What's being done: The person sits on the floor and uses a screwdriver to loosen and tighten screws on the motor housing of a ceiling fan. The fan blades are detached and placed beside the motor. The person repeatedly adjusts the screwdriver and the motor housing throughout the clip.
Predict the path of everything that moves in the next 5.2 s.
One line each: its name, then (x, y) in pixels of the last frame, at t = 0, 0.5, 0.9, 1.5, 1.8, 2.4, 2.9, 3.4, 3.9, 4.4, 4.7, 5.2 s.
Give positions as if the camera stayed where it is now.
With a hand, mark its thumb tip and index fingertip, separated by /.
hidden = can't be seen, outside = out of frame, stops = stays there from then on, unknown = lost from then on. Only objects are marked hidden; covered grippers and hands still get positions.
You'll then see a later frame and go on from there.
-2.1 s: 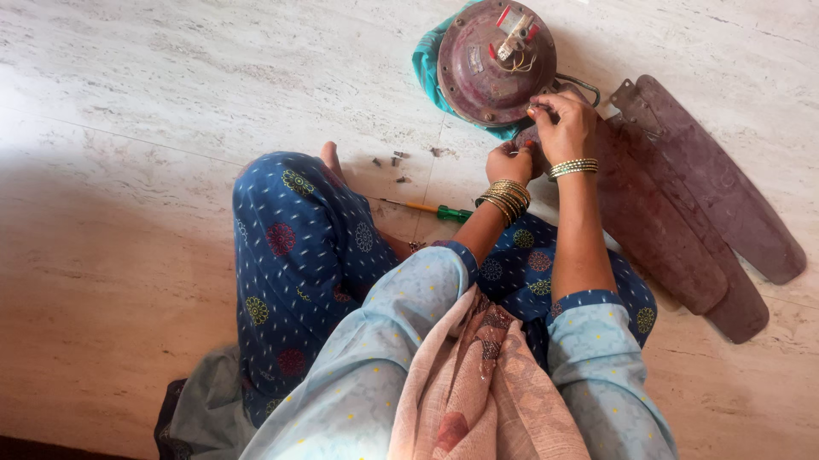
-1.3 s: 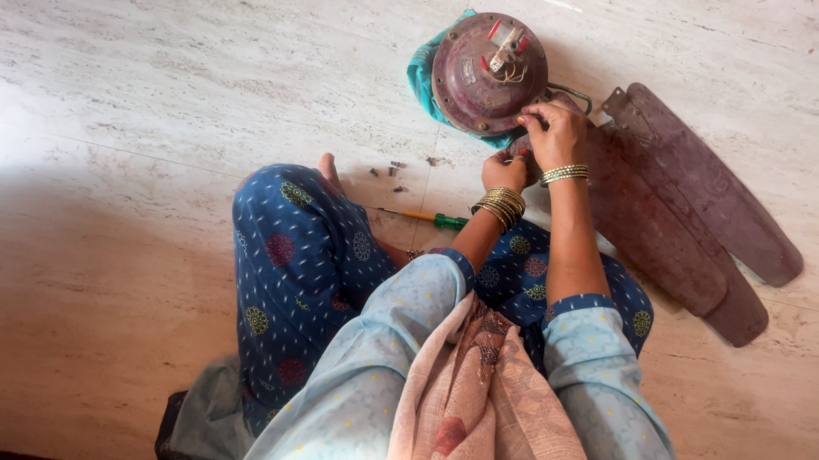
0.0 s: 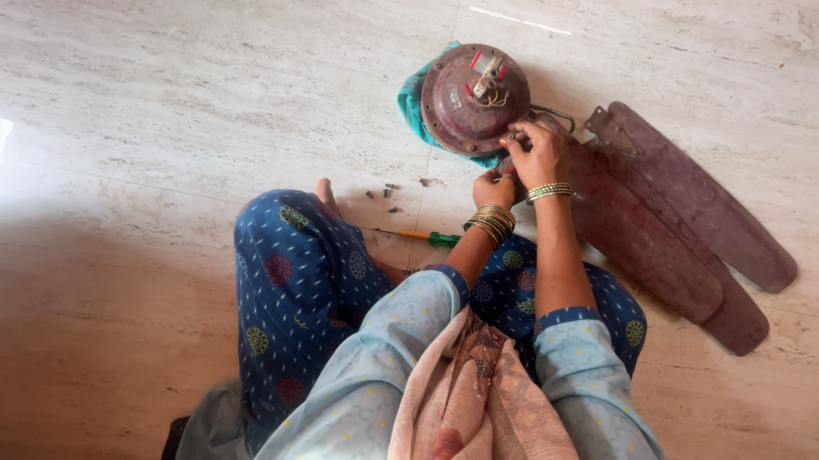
green-handled screwdriver: (425, 236) (425, 236) (425, 236) (458, 208) (530, 161) (586, 103) (577, 104) (573, 105) stops
maroon fan blade: (630, 229) (617, 235) (662, 227) stops
left hand: (510, 173)/(505, 173) (509, 168)/(504, 167) (434, 138)/(432, 138) (449, 200)/(458, 187) (509, 167)/(508, 144) (570, 106)/(568, 86) (564, 107)/(558, 89) stops
right hand: (504, 142)/(512, 130) (528, 136)/(539, 125) (482, 179)/(488, 173) (472, 213)/(478, 200) (527, 158)/(541, 146) (575, 102)/(594, 92) (574, 104)/(593, 88) (569, 101)/(587, 87) stops

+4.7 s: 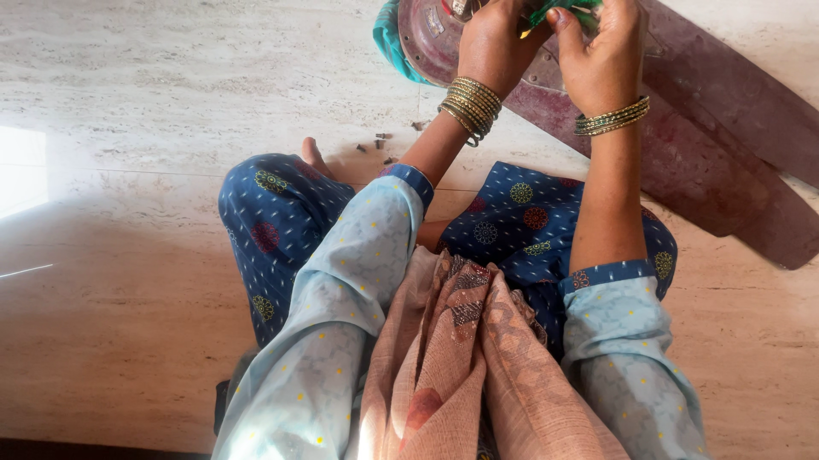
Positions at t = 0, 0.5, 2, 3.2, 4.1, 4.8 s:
left hand: (553, 19)/(539, 4) (552, 20)/(540, 4) (550, 23)/outside (548, 23)/outside (549, 24)/outside (549, 21)/outside

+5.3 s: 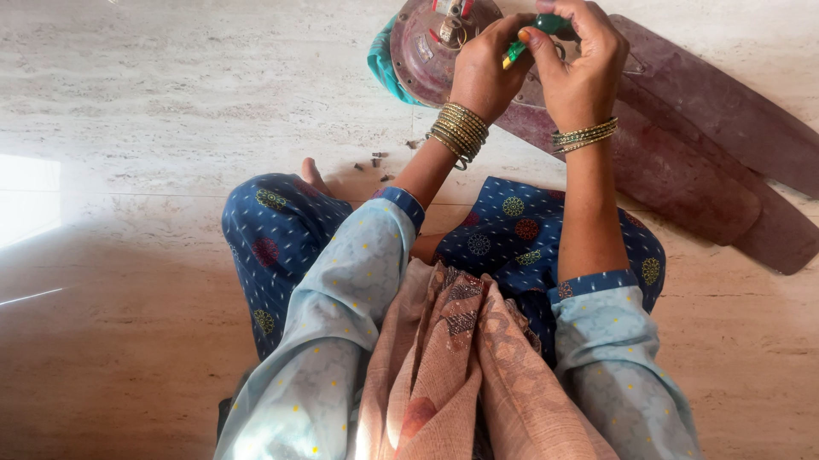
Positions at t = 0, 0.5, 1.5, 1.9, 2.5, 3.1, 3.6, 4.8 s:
left hand: (534, 45)/(528, 19) (534, 46)/(522, 12) (529, 48)/(522, 21) (532, 54)/(521, 30) (533, 57)/(529, 26) (531, 60)/(529, 26) (535, 63)/(537, 32) (534, 67)/(537, 35)
right hand: (527, 29)/(544, 9) (529, 28)/(543, 5) (525, 39)/(539, 12) (520, 39)/(538, 15) (527, 41)/(540, 15) (521, 43)/(540, 13) (525, 44)/(545, 21) (521, 42)/(548, 26)

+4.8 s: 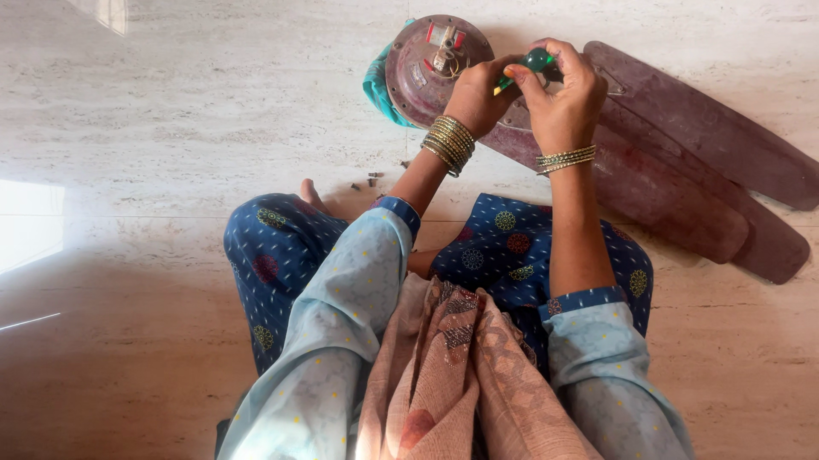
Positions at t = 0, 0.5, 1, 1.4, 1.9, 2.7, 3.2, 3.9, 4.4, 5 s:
green-handled screwdriver: (511, 78) (503, 76) (508, 74) (506, 75) (505, 81) (432, 186) (414, 203) (454, 192) (439, 193) (443, 188)
small metal screw: (380, 197) (380, 197) (380, 197) (380, 197) (380, 197) (380, 197) (380, 197) (380, 197) (394, 155) (517, 78)
left hand: (522, 85)/(523, 55) (517, 80)/(514, 57) (522, 75)/(516, 56) (518, 76)/(515, 57) (518, 83)/(515, 59) (450, 181)/(452, 179) (450, 188)/(449, 175) (460, 190)/(460, 187) (453, 194)/(454, 192) (458, 181)/(461, 176)
right hand: (508, 63)/(533, 48) (509, 69)/(517, 44) (519, 65)/(525, 54) (508, 61)/(525, 45) (514, 67)/(535, 48) (466, 177)/(462, 168) (460, 170)/(447, 163) (387, 191)/(378, 189) (395, 159)/(394, 157) (524, 80)/(521, 72)

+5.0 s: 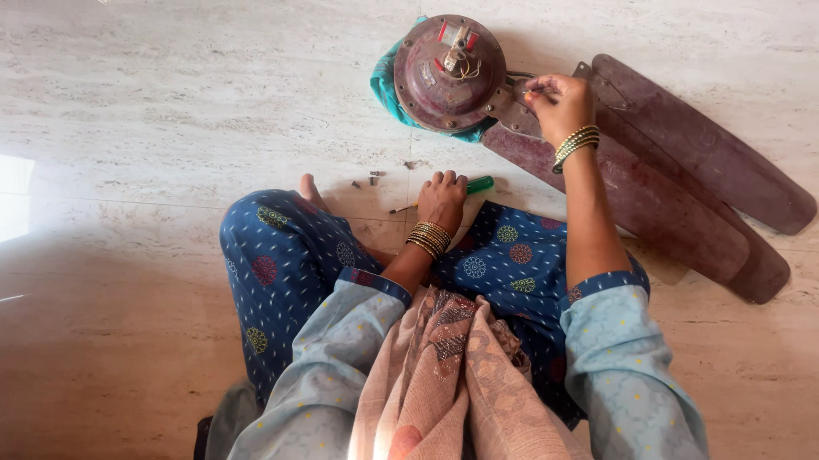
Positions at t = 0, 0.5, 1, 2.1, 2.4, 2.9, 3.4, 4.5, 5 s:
small metal screw: (530, 93) (505, 93) (500, 91) (511, 88) (500, 94) (496, 96) (499, 94) (497, 94) (504, 92)
left hand: (458, 191)/(462, 186) (481, 187)/(475, 163) (490, 188)/(486, 166) (486, 187)/(484, 168) (502, 187)/(487, 148) (509, 193)/(491, 146) stops
right hand: (534, 94)/(532, 86) (511, 91)/(504, 86) (506, 89)/(502, 84) (512, 88)/(512, 82) (506, 95)/(502, 89) (501, 97)/(501, 93) (505, 96)/(501, 92) (495, 95)/(503, 90) (513, 94)/(508, 86)

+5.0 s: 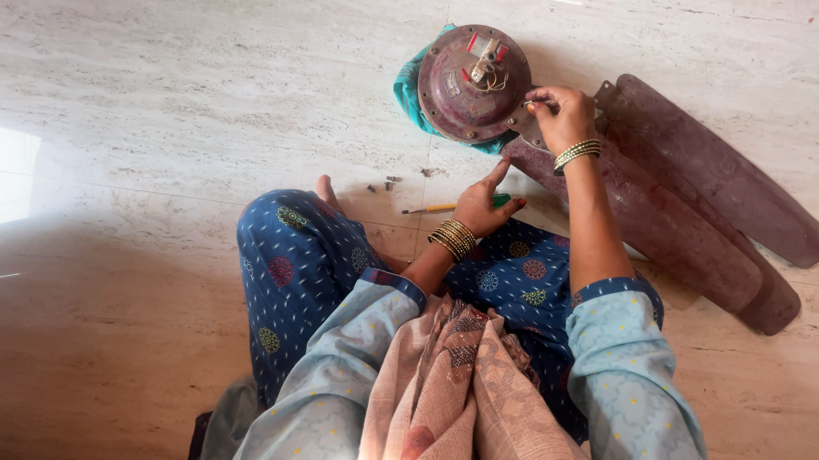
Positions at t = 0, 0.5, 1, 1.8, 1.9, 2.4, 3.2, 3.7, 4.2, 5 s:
right hand: (534, 105)/(530, 96) (527, 103)/(522, 100) (526, 105)/(520, 101) (527, 103)/(522, 100) (524, 103)/(522, 99) (524, 105)/(526, 99) (528, 104)/(526, 98) (524, 107)/(522, 103) (517, 105)/(522, 100) (515, 105)/(529, 104)

